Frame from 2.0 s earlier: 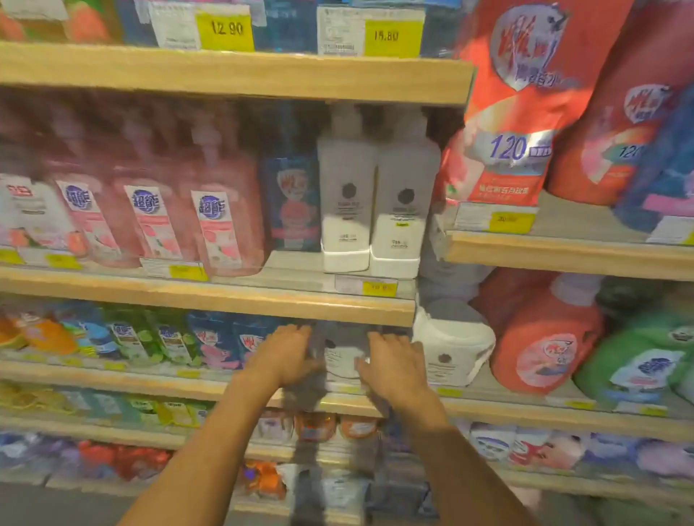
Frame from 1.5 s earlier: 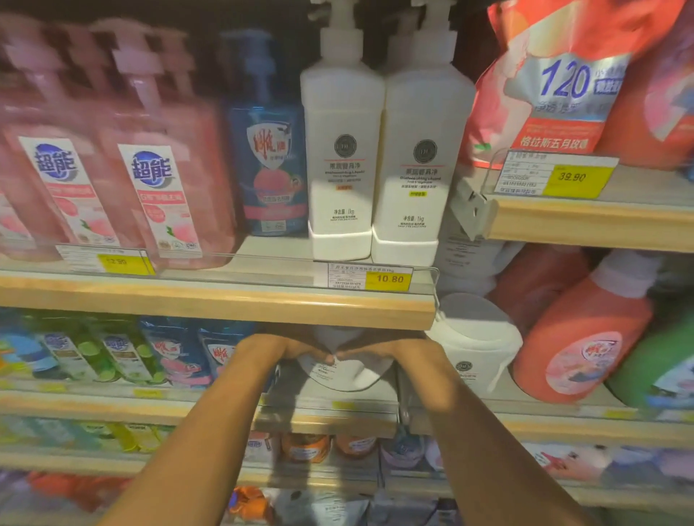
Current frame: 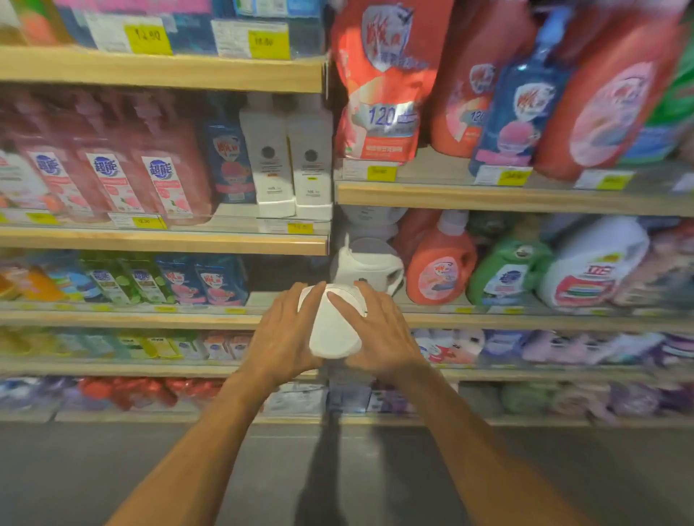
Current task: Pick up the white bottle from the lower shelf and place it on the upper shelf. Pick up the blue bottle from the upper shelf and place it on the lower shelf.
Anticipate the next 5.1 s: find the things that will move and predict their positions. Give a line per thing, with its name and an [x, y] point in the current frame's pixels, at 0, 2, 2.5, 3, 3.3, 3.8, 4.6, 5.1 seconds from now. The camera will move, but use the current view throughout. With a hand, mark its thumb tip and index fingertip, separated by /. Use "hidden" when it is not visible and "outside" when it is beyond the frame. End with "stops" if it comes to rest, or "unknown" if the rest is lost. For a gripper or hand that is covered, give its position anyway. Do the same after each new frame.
white detergent jug: [334, 321] hidden [390, 236] stops

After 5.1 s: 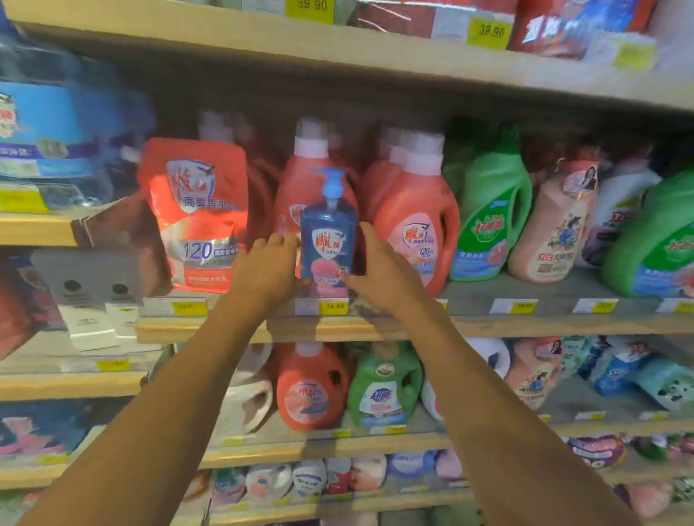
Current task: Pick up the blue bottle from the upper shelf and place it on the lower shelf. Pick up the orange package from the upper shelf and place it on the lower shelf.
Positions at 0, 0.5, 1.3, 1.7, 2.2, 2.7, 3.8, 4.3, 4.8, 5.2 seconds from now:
blue pump bottle: [327, 244] [328, 242] [278, 242] [169, 322] outside outside [11, 307] [25, 310] [32, 311] [17, 309]
left hand: [312, 286]/[295, 244] [322, 288]/[309, 218] [267, 297]/[256, 210] [144, 403]/[145, 277] outside outside outside outside outside outside
right hand: [341, 276]/[360, 224] [332, 275]/[354, 201] [278, 287]/[308, 184] [153, 389]/[205, 255] outside outside outside outside/[14, 300] outside/[18, 278] [6, 330]/[23, 285]

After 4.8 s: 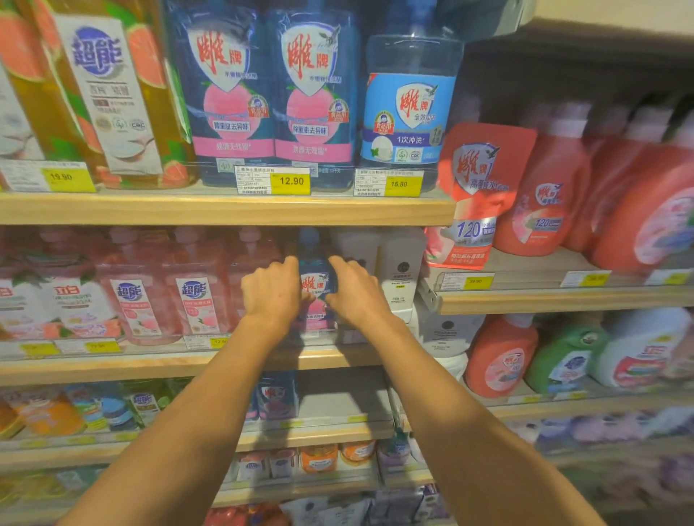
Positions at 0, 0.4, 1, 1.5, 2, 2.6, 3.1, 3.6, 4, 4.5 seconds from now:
orange spouted refill pouch: [477, 195] [477, 195] [477, 195] [483, 194] [471, 195] [472, 199] [535, 175] outside outside outside
left hand: [312, 294]/[285, 272] [319, 286]/[300, 263] [512, 274]/[496, 244] [506, 218]/[471, 210] [499, 224]/[464, 170] [490, 239]/[487, 174] [557, 230]/[567, 149] outside outside outside
right hand: [326, 296]/[328, 261] [349, 306]/[345, 266] [521, 285]/[504, 255] [530, 254]/[520, 226] [504, 246]/[515, 182] [488, 247]/[505, 185] [551, 236]/[585, 162] outside outside unknown

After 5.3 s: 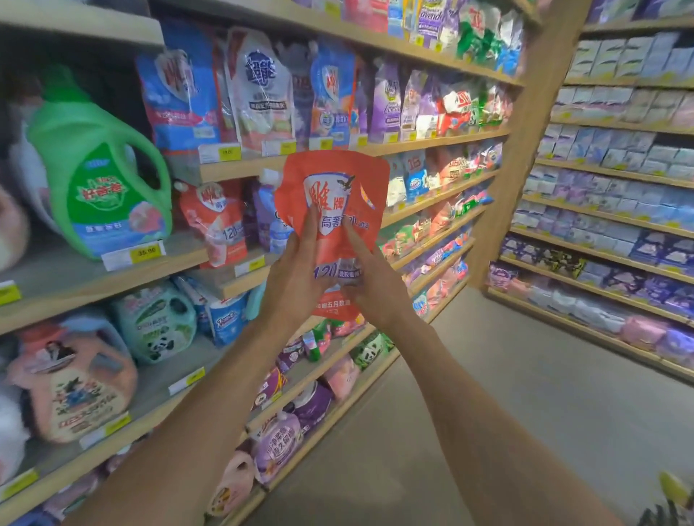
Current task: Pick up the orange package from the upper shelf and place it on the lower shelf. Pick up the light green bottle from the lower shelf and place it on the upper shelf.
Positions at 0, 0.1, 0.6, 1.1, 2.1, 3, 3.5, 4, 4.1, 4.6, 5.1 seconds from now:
orange spouted refill pouch: [333, 228] [333, 221] [288, 210] [237, 204] [232, 219] stops
left hand: [335, 275]/[310, 201] [338, 263]/[315, 197] [298, 241]/[276, 190] [257, 232]/[228, 194] [254, 242]/[226, 210] [250, 247]/[217, 206] [251, 250]/[224, 215] [294, 276]/[291, 287] [298, 287]/[294, 298] [289, 302]/[264, 295] [283, 303]/[272, 302]
right hand: [345, 279]/[349, 212] [346, 268]/[348, 206] [306, 241]/[299, 196] [264, 228]/[253, 192] [255, 245]/[246, 207] [259, 238]/[245, 215] [274, 242]/[269, 236] [300, 276]/[294, 273] [301, 278]/[296, 276] [301, 297]/[300, 274] [288, 297]/[293, 281]

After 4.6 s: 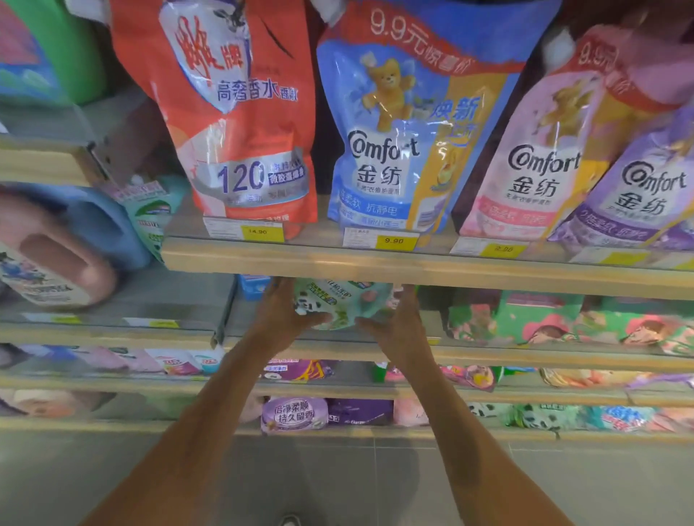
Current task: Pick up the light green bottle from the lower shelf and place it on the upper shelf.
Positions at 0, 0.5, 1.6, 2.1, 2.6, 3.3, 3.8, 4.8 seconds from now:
light green panda bottle: [342, 303] [334, 303] [329, 304] [336, 325] [326, 391] outside outside [41, 266]
left hand: [327, 320]/[305, 279] [326, 310]/[312, 297] [314, 283]/[310, 281] [348, 289]/[332, 277] [335, 362]/[322, 313] outside/[65, 500] outside [4, 294]/outside
right hand: [356, 325]/[390, 281] [343, 306]/[373, 283] [368, 292]/[374, 280] [373, 288]/[388, 282] [364, 354]/[383, 336] outside outside [41, 296]/[35, 224]

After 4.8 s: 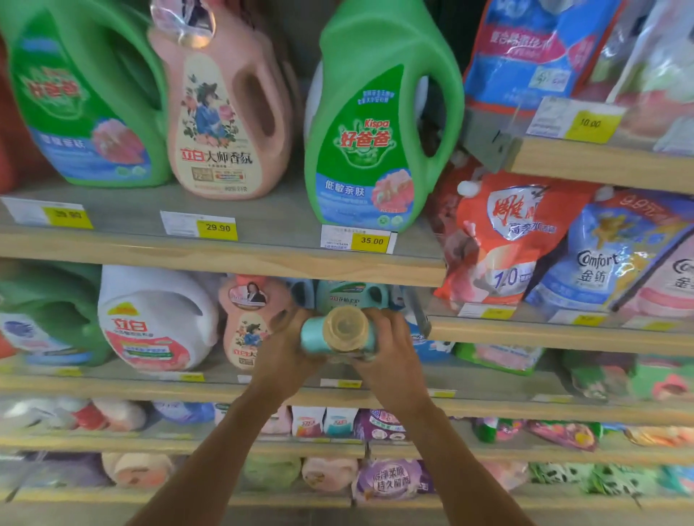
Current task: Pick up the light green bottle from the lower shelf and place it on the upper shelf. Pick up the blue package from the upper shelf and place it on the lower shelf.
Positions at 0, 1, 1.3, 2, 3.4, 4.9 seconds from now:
left hand: [330, 361]/[321, 323] [339, 335]/[332, 295] [341, 327]/[332, 288] [346, 345]/[346, 322] outside outside
right hand: [345, 362]/[364, 310] [349, 340]/[366, 292] [352, 332]/[365, 289] [357, 355]/[362, 320] outside outside

